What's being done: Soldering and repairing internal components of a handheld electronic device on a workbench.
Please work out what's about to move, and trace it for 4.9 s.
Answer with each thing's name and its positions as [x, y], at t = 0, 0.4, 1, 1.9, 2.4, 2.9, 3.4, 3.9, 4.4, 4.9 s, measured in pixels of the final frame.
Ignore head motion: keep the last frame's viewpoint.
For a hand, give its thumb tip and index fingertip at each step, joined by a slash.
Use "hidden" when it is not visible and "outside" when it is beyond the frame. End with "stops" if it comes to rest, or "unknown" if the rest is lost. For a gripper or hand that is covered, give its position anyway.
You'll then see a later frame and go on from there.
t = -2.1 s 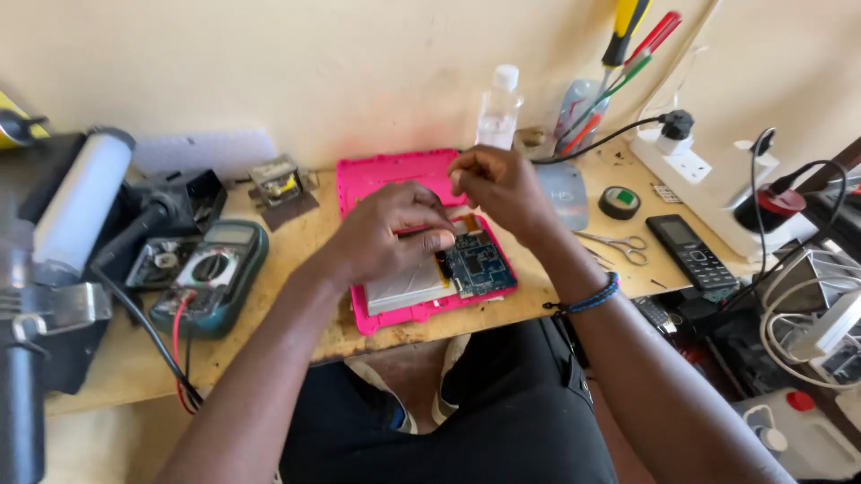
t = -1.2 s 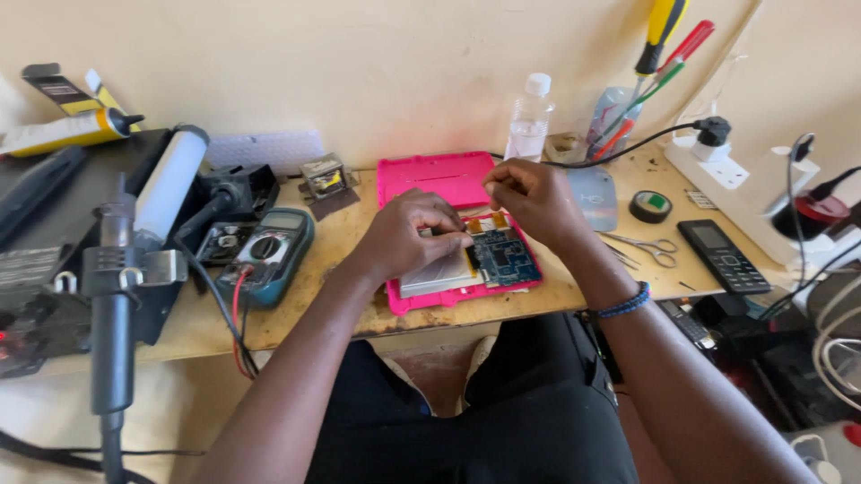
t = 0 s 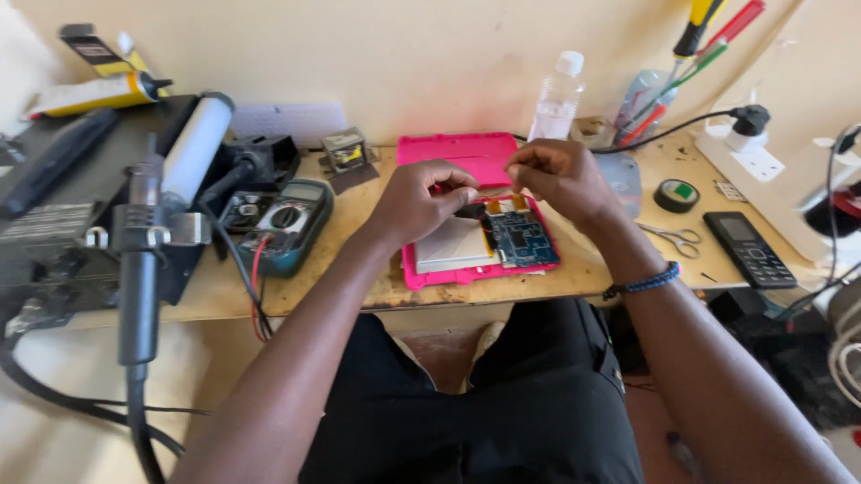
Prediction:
left hand: [472, 194]/[478, 186] [491, 222]/[498, 203] [476, 228]/[492, 219] [468, 231]/[477, 225] [473, 225]/[473, 219] [483, 229]/[476, 220] [490, 247]/[477, 241] [491, 250]/[474, 242] [495, 238]/[480, 228] [489, 244]/[482, 224]
right hand: [512, 172]/[505, 164] [507, 176]/[500, 171] [504, 178]/[498, 173] [494, 241]/[497, 218] [483, 241]/[480, 219] [489, 224]/[487, 220] [493, 228]/[489, 231] stops

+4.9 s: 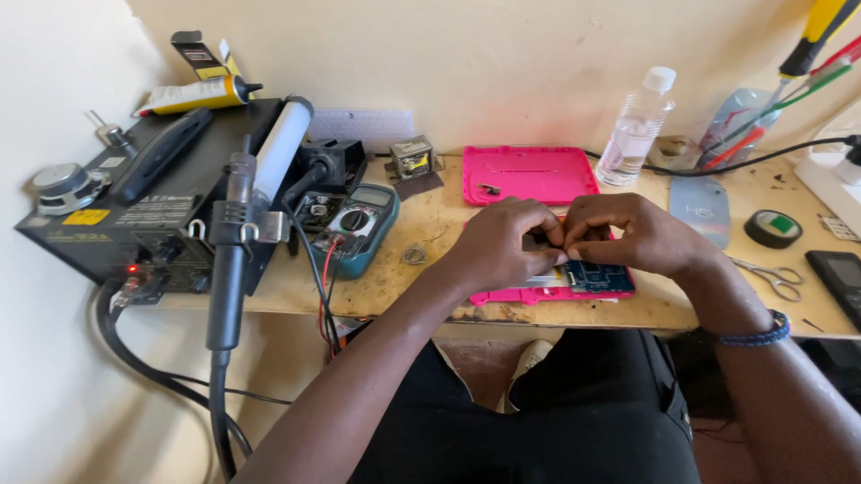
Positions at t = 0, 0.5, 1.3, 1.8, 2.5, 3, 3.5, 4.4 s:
left hand: [562, 266]/[556, 244] [558, 256]/[555, 249] [558, 250]/[560, 244] [562, 247]/[566, 244] [564, 250]/[568, 244] [563, 254]/[565, 251] [570, 260]/[567, 252] [556, 255]/[558, 243]
right hand: [569, 252]/[565, 252] [567, 249]/[567, 251] [566, 248]/[567, 252] [583, 216]/[586, 219] [575, 215]/[573, 218] [576, 217]/[579, 224] [574, 221]/[575, 224] [569, 243]/[569, 238]

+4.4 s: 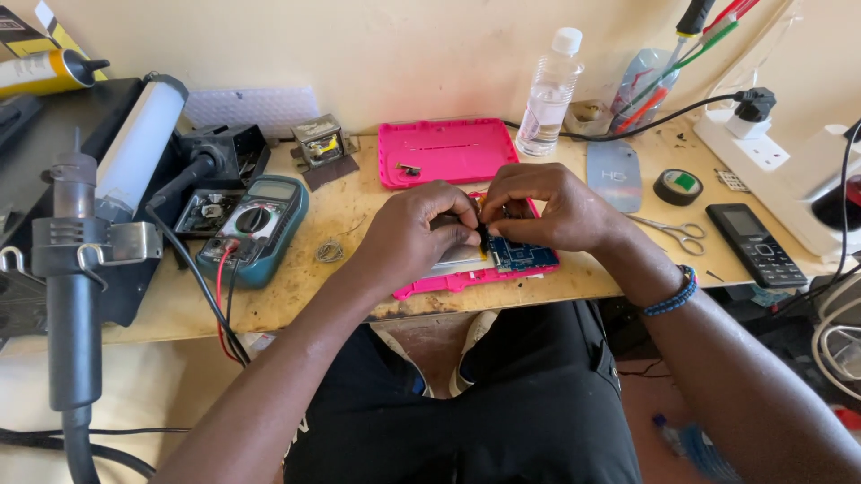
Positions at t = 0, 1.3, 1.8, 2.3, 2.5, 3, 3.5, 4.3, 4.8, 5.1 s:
left hand: [475, 239]/[474, 227] [485, 253]/[480, 248] [479, 249]/[483, 236] [479, 249]/[480, 236] [476, 249]/[479, 236] [473, 248]/[480, 238] [475, 248]/[478, 238] [478, 248]/[478, 241] [475, 252]/[478, 242] [472, 253]/[474, 248]
right hand: [486, 225]/[484, 220] [499, 233]/[496, 234] [494, 240]/[485, 240] [498, 232]/[492, 233] [495, 232]/[493, 232] [497, 222]/[493, 222] [498, 239]/[489, 239] [497, 241]/[487, 236] [453, 184]/[448, 178] [320, 177]/[305, 167]

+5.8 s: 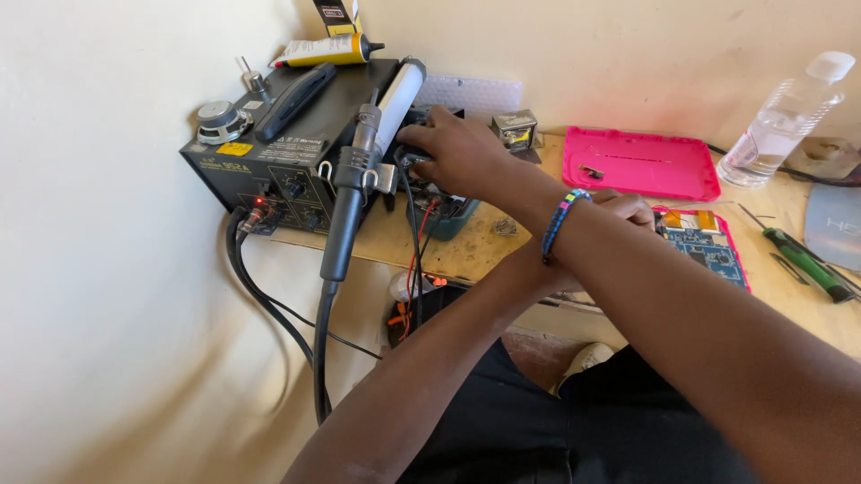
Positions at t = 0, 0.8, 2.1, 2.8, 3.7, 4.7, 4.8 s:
black corded soldering iron: [417, 137] [481, 88] outside [680, 96] [578, 102] [572, 113] [593, 96]
left hand: [612, 256]/[620, 236] [599, 212]/[611, 202] [680, 257]/[686, 238] [572, 147]/[595, 171] [587, 197]/[577, 203] [646, 242]/[634, 249] [646, 244]/[637, 248]
right hand: [413, 169]/[399, 135] [493, 73]/[482, 76] outside [694, 66]/[695, 79] [556, 113]/[569, 104] [562, 121]/[563, 116] [573, 107]/[576, 102]

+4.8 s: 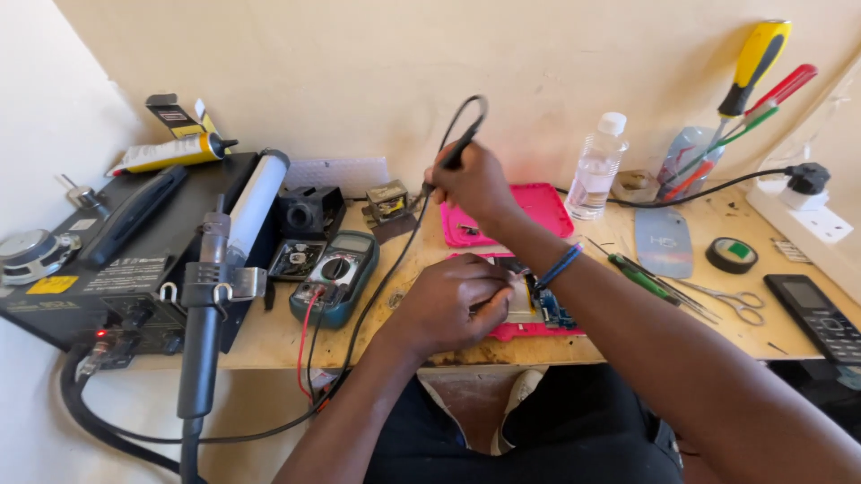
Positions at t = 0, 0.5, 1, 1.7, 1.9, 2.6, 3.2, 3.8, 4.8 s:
black corded soldering iron: [451, 159] [577, 168] [602, 192] [592, 206] stops
left hand: [513, 293]/[510, 296] [500, 280]/[510, 272] [538, 297]/[544, 287] [520, 299]/[539, 292] [521, 299]/[541, 288] [538, 301]/[543, 294] [552, 301]/[547, 297] [527, 293]/[543, 284] [538, 284]/[539, 282]
right hand: [430, 174]/[432, 170] [567, 165]/[562, 155] [589, 189]/[587, 176] [577, 214]/[574, 197] stops

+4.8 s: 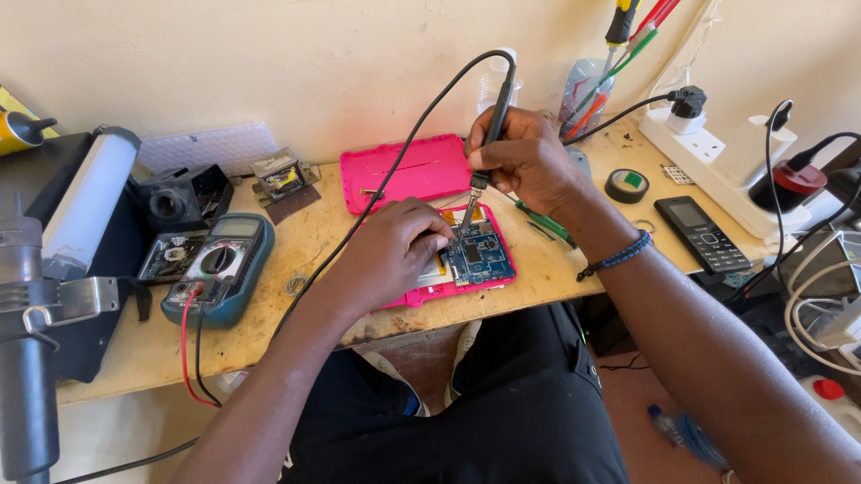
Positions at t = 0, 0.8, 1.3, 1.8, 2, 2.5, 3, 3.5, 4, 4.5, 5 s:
black corded soldering iron: [488, 148] [489, 146] [490, 145] [489, 148] [487, 151] [480, 160] [478, 164] [477, 166] [479, 168] [479, 168] [488, 156]
left hand: [443, 243]/[444, 241] [447, 259]/[449, 242] [442, 264]/[444, 246] [428, 263]/[443, 257] [430, 263]/[446, 259] [438, 275]/[445, 260] [440, 271]/[448, 259] [440, 271]/[449, 260] [439, 272]/[448, 263] [440, 272]/[448, 260] [437, 274]/[449, 248]
right hand: [471, 160]/[468, 140] [470, 159]/[468, 139] [470, 159]/[469, 139] [471, 161]/[469, 140] [470, 167]/[469, 147] [463, 175]/[464, 155] [458, 178]/[462, 159] [457, 182]/[463, 162] [459, 187]/[466, 168] [460, 188]/[466, 168] [471, 171]/[477, 153]

